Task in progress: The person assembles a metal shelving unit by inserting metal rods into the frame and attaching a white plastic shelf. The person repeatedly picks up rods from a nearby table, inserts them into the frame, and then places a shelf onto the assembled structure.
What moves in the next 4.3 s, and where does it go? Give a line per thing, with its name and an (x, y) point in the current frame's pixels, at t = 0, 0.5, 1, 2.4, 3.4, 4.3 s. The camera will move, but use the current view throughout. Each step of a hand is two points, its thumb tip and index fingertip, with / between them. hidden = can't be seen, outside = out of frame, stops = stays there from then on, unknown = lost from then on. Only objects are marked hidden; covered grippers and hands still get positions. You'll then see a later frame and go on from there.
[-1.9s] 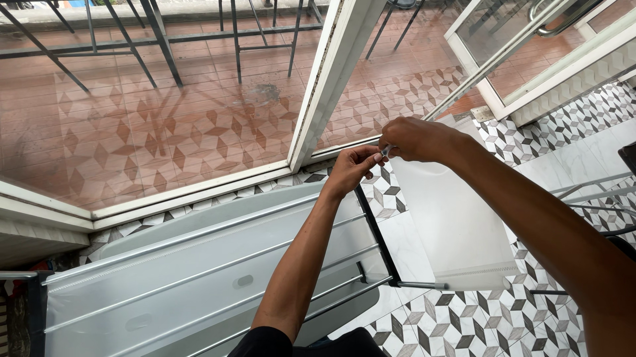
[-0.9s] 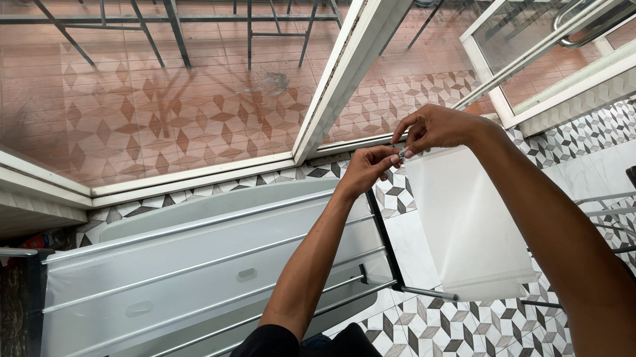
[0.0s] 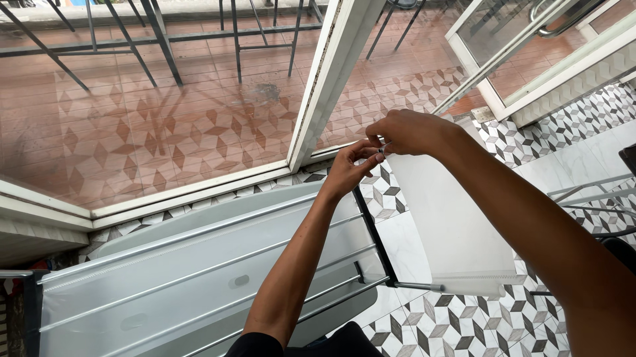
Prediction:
translucent white plastic sheet: (452, 218) (462, 207) (481, 220) (505, 215) (518, 209) (478, 208)
left hand: (381, 157)/(382, 149) (382, 155)/(386, 152) (392, 164)/(391, 151) (460, 164)/(457, 156) (493, 182)/(487, 149) (465, 171)/(461, 155)
right hand: (387, 154)/(383, 146) (452, 117)/(432, 109) (416, 159)/(413, 149) (430, 170)/(432, 152) (438, 178)/(426, 177) (416, 166)/(412, 150)

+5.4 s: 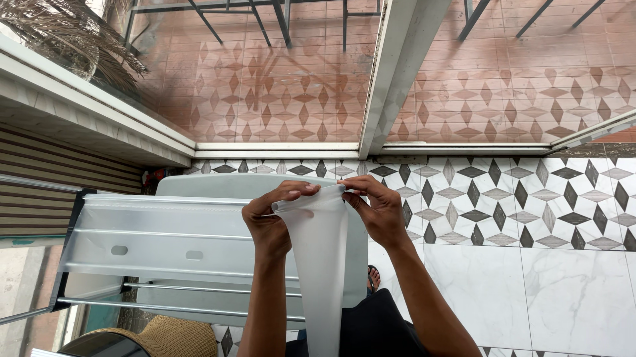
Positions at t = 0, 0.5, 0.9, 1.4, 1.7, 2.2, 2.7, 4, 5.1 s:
translucent white plastic sheet: (320, 270) (307, 269) (301, 272) (307, 272) (302, 274) (310, 275) (312, 275) (306, 282) (320, 272)
left hand: (313, 212)/(299, 191) (304, 205)/(292, 188) (290, 209)/(278, 194) (304, 210)/(294, 193) (299, 210)/(289, 194) (307, 208)/(299, 191) (305, 212)/(297, 197) (340, 251)/(333, 224) (334, 214)/(325, 201)
right hand: (345, 196)/(340, 184) (343, 195)/(339, 183) (344, 195)/(339, 185) (343, 196)/(338, 185) (343, 196)/(339, 185) (343, 194)/(339, 184) (337, 204)/(338, 182) (365, 191)/(365, 182) (343, 201)/(341, 188)

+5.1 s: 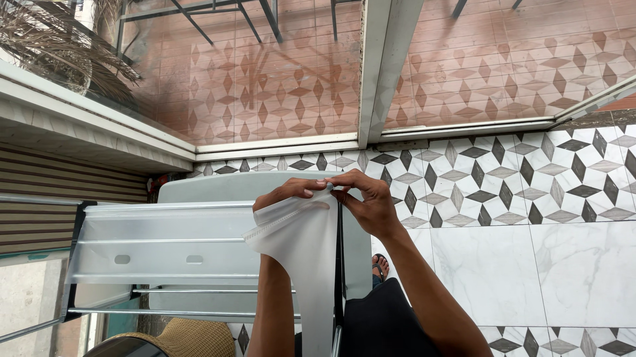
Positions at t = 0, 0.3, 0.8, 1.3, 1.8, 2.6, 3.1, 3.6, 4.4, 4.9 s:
translucent white plastic sheet: (312, 268) (321, 264) (341, 263) (345, 259) (340, 268) (346, 266) (346, 255) (344, 254) (341, 238) (343, 234)
left hand: (320, 209)/(311, 197) (326, 208)/(319, 188) (327, 199)/(333, 184) (317, 197)/(320, 175) outside/(315, 349) (351, 349)/(338, 353) (358, 347)/(350, 353) (362, 330)/(354, 335) (358, 297)/(353, 304) (361, 300)/(357, 308)
right hand: (333, 195)/(329, 183) (335, 198)/(330, 186) (344, 201)/(330, 179) (339, 174)/(321, 163) (334, 180)/(317, 173) (331, 188)/(322, 187) (343, 192)/(331, 193) (339, 185)/(330, 190) (342, 190)/(334, 183) (343, 180)/(336, 174)

